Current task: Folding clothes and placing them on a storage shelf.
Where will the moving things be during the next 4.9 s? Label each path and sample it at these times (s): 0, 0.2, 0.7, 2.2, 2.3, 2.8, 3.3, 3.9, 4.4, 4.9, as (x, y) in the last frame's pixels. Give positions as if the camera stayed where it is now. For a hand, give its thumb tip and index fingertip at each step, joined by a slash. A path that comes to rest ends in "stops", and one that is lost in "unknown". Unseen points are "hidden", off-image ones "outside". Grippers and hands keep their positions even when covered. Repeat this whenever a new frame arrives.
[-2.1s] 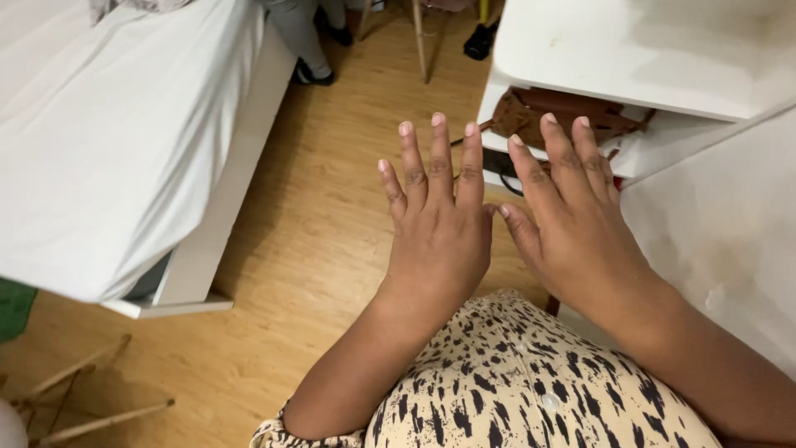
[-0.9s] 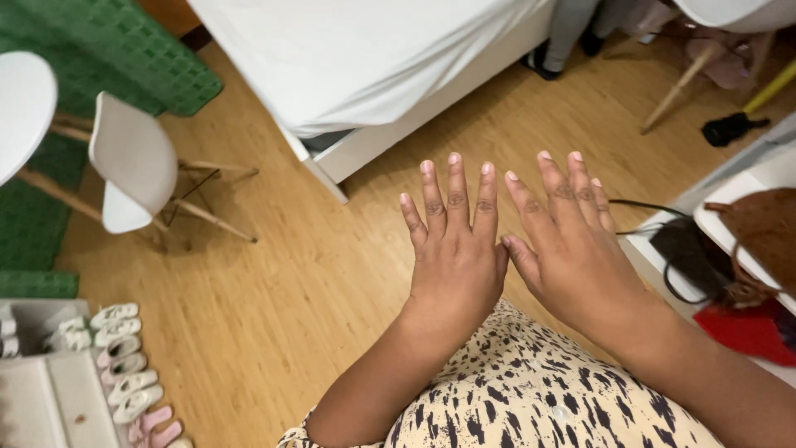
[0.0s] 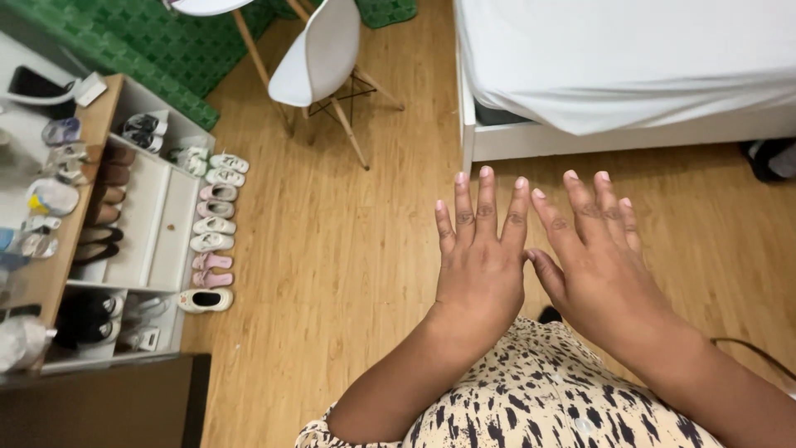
left hand: (524, 252)/(520, 183) (507, 243)/(498, 167) (502, 160)/(477, 102) (312, 190)/(259, 157) (296, 193)/(245, 159) (272, 195)/(218, 162) (256, 154)/(198, 128) (249, 79)/(191, 54) (248, 54)/(196, 31) (220, 41)/(175, 13)
right hand: (534, 259)/(540, 197) (518, 238)/(517, 177) (513, 159)/(496, 104) (326, 192)/(285, 159) (309, 194)/(274, 163) (273, 190)/(242, 158) (262, 150)/(229, 121) (254, 76)/(217, 46) (256, 53)/(222, 26) (224, 38)/(198, 8)

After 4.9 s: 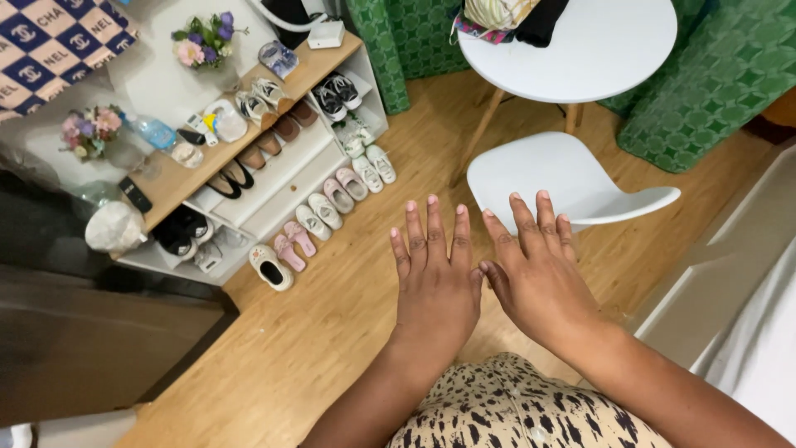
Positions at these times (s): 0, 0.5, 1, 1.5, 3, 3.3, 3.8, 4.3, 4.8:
left hand: (479, 269)/(459, 209) (404, 211)/(395, 153) (364, 189)/(355, 135) (360, 168)/(349, 118) (445, 62)/(441, 10) (464, 58)/(463, 8) (482, 25)/outside outside outside
right hand: (486, 266)/(488, 212) (420, 211)/(426, 161) (377, 193)/(385, 147) (373, 177)/(379, 133) (458, 63)/(471, 24) (473, 61)/(488, 21) (492, 34)/outside (502, 7)/outside outside

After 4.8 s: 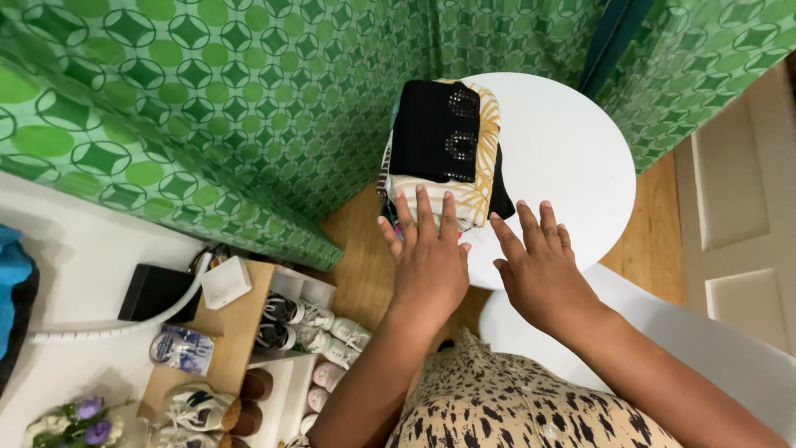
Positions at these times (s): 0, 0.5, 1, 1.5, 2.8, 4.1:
folded black studded garment: (435, 131) (435, 131) (435, 131) (441, 132) (438, 192) (418, 405)
left hand: (467, 245)/(446, 196) (432, 192)/(413, 160) (431, 160)/(414, 135) (428, 146)/(393, 131) (421, 174)/(445, 174) (388, 390)/(413, 370)
right hand: (500, 265)/(497, 216) (477, 236)/(478, 195) (451, 207)/(449, 177) (453, 204)/(450, 172) (441, 238)/(429, 208) (431, 409)/(416, 361)

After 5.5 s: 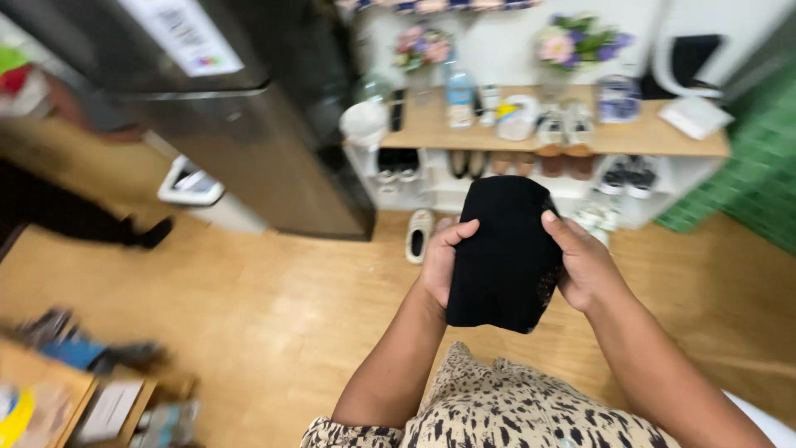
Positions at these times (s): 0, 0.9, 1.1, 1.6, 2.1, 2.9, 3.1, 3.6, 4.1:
folded black studded garment: (504, 253) (366, 299) (358, 305) (362, 328) (367, 364) outside outside outside outside
left hand: (473, 221)/(503, 216) (334, 296)/(363, 283) (315, 306)/(349, 287) (301, 340)/(336, 304) (309, 386)/(341, 342) outside outside outside outside
right hand: (549, 215)/(529, 214) (380, 255)/(379, 234) (373, 257)/(370, 236) (373, 270)/(362, 254) (368, 298)/(353, 294) (266, 433)/(252, 424) outside outside outside

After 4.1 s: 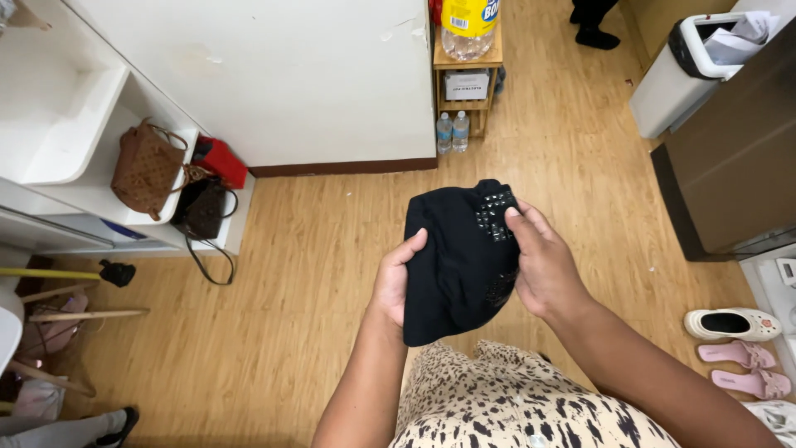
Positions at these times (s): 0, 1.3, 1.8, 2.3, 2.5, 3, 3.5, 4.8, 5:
folded black studded garment: (460, 261) (376, 179) (345, 178) (292, 166) (263, 167) (220, 183) (187, 173) (136, 101) (126, 99)
left hand: (423, 231)/(459, 230) (332, 162)/(359, 154) (292, 165)/(320, 151) (235, 154)/(269, 143) (204, 156)/(237, 145) (162, 172)/(197, 165) (131, 164)/(160, 158) (59, 98)/(98, 91) (50, 97)/(89, 92)
right hand: (514, 213)/(500, 199) (388, 117)/(376, 115) (349, 116)/(339, 118) (290, 105)/(284, 107) (261, 112)/(251, 108) (211, 135)/(203, 125) (172, 127)/(160, 115) (118, 55)/(101, 46) (108, 53)/(92, 45)

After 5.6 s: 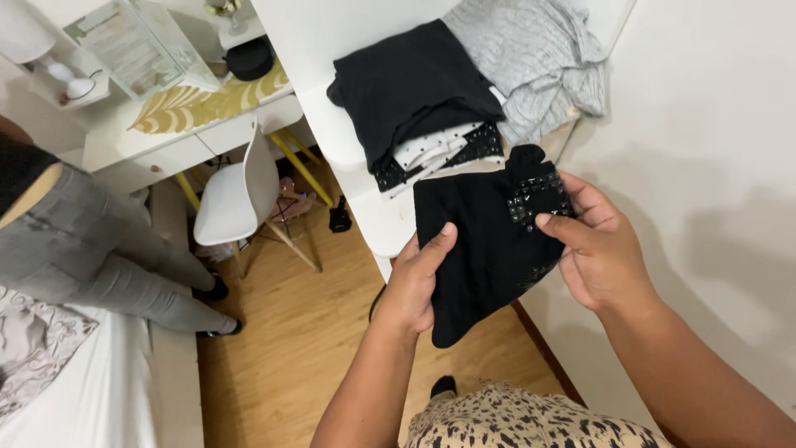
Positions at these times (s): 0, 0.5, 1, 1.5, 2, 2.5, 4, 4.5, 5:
folded black studded garment: (489, 240) (467, 174) (433, 100) (433, 100) (433, 100) (433, 100) (433, 100) hidden hidden
left hand: (449, 225)/(461, 209) (414, 147)/(431, 131) (352, 51)/(296, 47) (433, 94)/(414, 53) (423, 83)/(410, 59) (475, 145)/(461, 91) outside outside outside
right hand: (544, 220)/(543, 175) (510, 125)/(509, 79) (457, 8)/outside (378, 62)/(385, 54) (398, 57)/(404, 31) (483, 142)/(499, 91) outside outside outside

